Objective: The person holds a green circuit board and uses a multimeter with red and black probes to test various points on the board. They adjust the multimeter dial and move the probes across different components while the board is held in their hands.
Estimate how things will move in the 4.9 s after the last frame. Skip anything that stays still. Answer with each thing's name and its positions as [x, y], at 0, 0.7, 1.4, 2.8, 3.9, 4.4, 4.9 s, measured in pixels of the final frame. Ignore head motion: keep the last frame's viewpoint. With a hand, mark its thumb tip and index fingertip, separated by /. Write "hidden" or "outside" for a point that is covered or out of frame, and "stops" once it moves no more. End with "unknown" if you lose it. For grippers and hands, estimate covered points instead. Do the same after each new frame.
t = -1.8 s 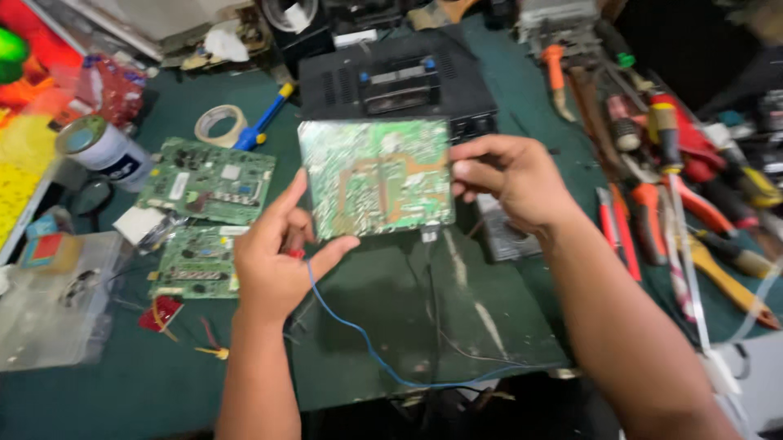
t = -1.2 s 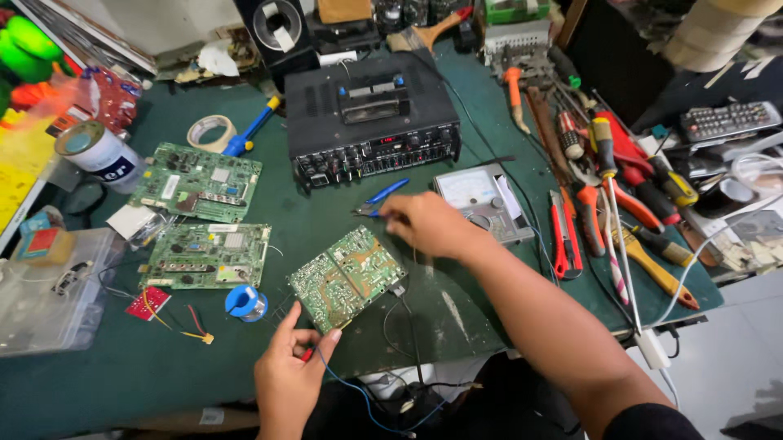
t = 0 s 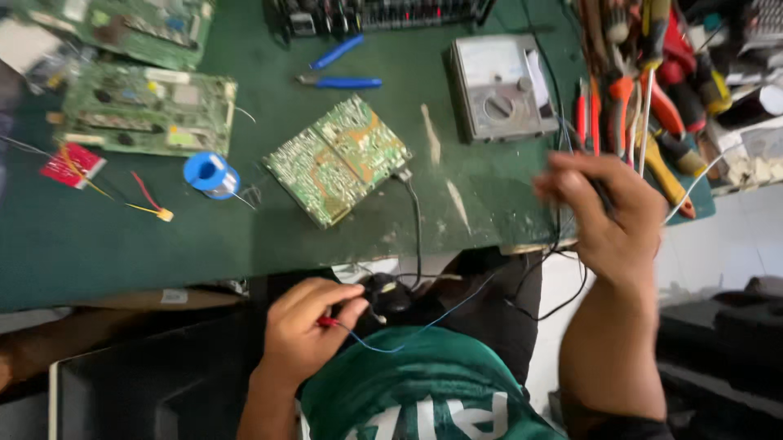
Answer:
blue solder spool: [212, 176] [212, 176] [212, 176] [212, 176] [212, 176] [181, 163] [68, 183]
grey and black power cord with plug: [418, 263] [416, 281] [425, 313] [458, 372] [465, 339] [456, 289] hidden
left hand: [361, 300]/[359, 292] [413, 301]/[413, 294] [414, 329]/[422, 331] [386, 402]/[420, 423] [248, 437]/[273, 362] [246, 189]/[222, 162] [135, 199]/[109, 173]
right hand: [568, 174]/[559, 160] [432, 293]/[425, 293] [412, 288]/[393, 283] [506, 265]/[452, 272] [453, 305]/[436, 305] [607, 284]/[581, 260] unknown

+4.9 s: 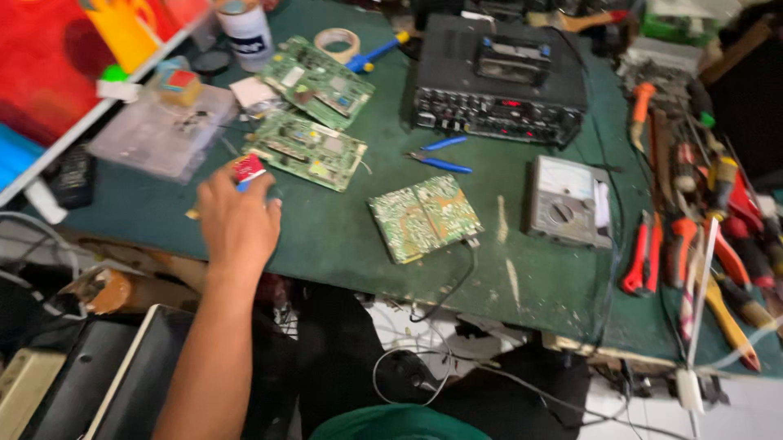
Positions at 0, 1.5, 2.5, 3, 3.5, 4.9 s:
green circuit board with copper traces: [426, 218] [426, 218] [447, 231] [444, 214] [453, 235] [453, 235]
blue-handled cutters: [436, 155] [381, 152] [375, 164] stops
blue solder spool: [250, 182] [261, 206] stops
grey and black power cord with plug: hidden [550, 341] [504, 347] [502, 344] [541, 344] [650, 358]
left hand: [277, 206]/[272, 183] [380, 173]/[360, 159] [425, 278]/[402, 243] [414, 263]/[398, 236] [406, 268]/[398, 245] [402, 265]/[395, 253]

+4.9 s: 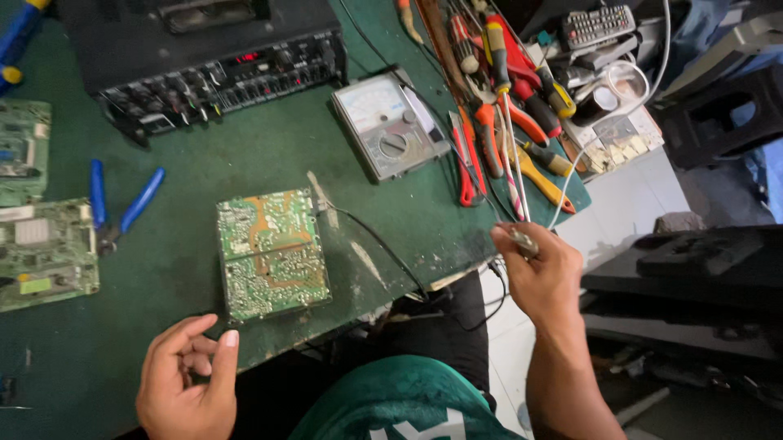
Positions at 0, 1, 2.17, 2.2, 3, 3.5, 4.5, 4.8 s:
red multimeter probe: hidden hidden hidden hidden [444, 370] outside [367, 300] [366, 286]
black multimeter probe: hidden hidden hidden hidden outside outside [144, 274] [185, 191]
grey and black power cord with plug: [502, 263] [449, 397] [403, 406] [401, 401] [449, 364] [481, 372] [356, 227] [356, 227]
left hand: [226, 330]/[210, 320] [378, 334]/[411, 334] outside outside [312, 402]/[320, 369] [244, 428]/[254, 398] [167, 243]/[182, 217] [215, 189]/[224, 192]
right hand: [497, 234]/[498, 236] [437, 432]/[431, 413] outside/[350, 416] outside/[353, 420] [412, 384]/[404, 369] [494, 400]/[439, 393] [331, 317]/[341, 294] [328, 302]/[342, 284]

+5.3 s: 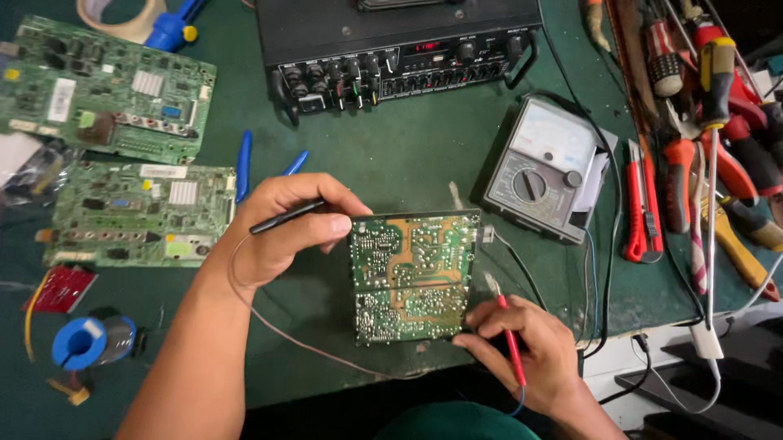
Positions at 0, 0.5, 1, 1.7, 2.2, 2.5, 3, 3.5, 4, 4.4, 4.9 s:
green circuit board with copper traces: [412, 277] [411, 274] [411, 288] [412, 292] [419, 295] [418, 289] stops
red multimeter probe: [511, 342] [512, 339] [526, 340] [523, 262] [509, 249] [497, 248] [497, 244] [496, 242] [498, 241] [484, 245] [485, 237]
black multimeter probe: [288, 216] [286, 213] [295, 214] [317, 232] [322, 246] stops
left hand: [345, 219]/[364, 220] [345, 218]/[365, 218] [345, 227]/[359, 227] [355, 238]/[359, 241] [361, 251]/[372, 250] [361, 250]/[380, 241] stops
right hand: [456, 346]/[489, 333] [455, 344]/[489, 332] [470, 356]/[500, 338] [503, 252]/[491, 249] [495, 246]/[493, 238] [485, 243]/[481, 241] [483, 241]/[476, 241] [482, 237]/[476, 240] [482, 239]/[476, 240] [470, 242]/[465, 239] [467, 238]/[462, 238]

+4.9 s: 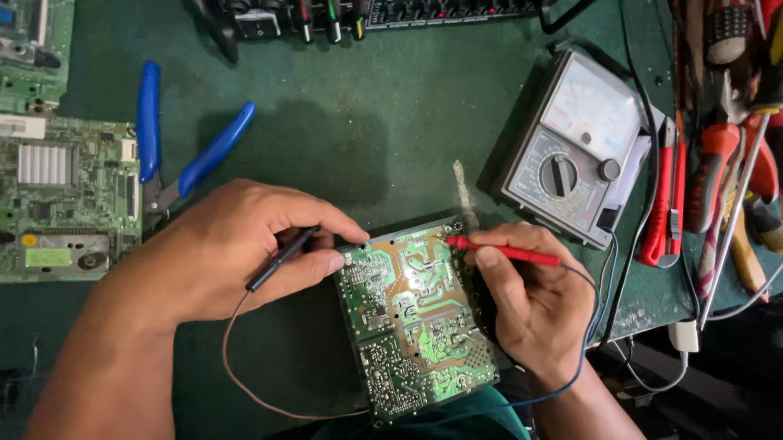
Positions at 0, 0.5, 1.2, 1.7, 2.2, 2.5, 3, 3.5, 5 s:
red multimeter probe: [504, 251] [482, 262] [474, 265] [480, 264] [526, 272] [530, 273] [529, 269] [526, 276] [572, 296]
black multimeter probe: [281, 259] [285, 258] [287, 259] [288, 258] [221, 231] [270, 224] [357, 229] [373, 244] [373, 245]
left hand: [341, 262]/[364, 247] [341, 263]/[367, 248] [339, 263]/[365, 247] [338, 265]/[365, 248] [312, 187]/[373, 174] [375, 237]/[359, 219] [401, 241]/[409, 214] [402, 254]/[402, 246] [408, 259]/[412, 245]
right hand: [481, 250]/[473, 246] [462, 260]/[454, 247] [458, 264]/[453, 252] [462, 262]/[454, 250] [496, 261]/[502, 256] [512, 261]/[509, 252] [504, 260]/[502, 254] [503, 262]/[496, 259] [590, 292]/[538, 276]

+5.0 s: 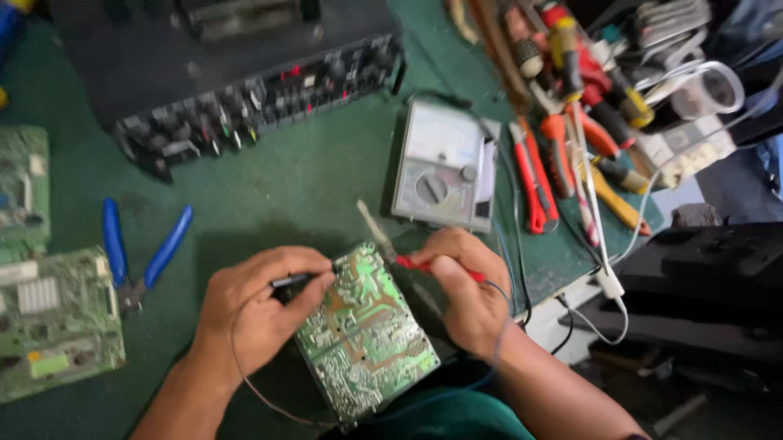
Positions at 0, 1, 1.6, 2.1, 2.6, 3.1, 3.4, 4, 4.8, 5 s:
green circuit board with copper traces: [365, 332] [361, 350] [363, 349] [362, 350] [364, 350] [368, 353] [364, 352] [357, 350] [358, 338] [358, 337]
red multimeter probe: [438, 269] [443, 174] [423, 160] [453, 177] [445, 171] [442, 170] [450, 175] [440, 288] [424, 279] [419, 279]
grey analog multimeter: [445, 165] [444, 179] [438, 182] [452, 186] [454, 186] [454, 186] [456, 190] [448, 183] stops
right hand: [441, 260]/[417, 264] [428, 202]/[439, 182] [413, 178]/[440, 173] [434, 202]/[454, 186] [423, 196]/[452, 190] [422, 189]/[447, 189] [430, 197]/[450, 187] [521, 268]/[426, 265] [397, 277]/[400, 271] [395, 274]/[397, 273]

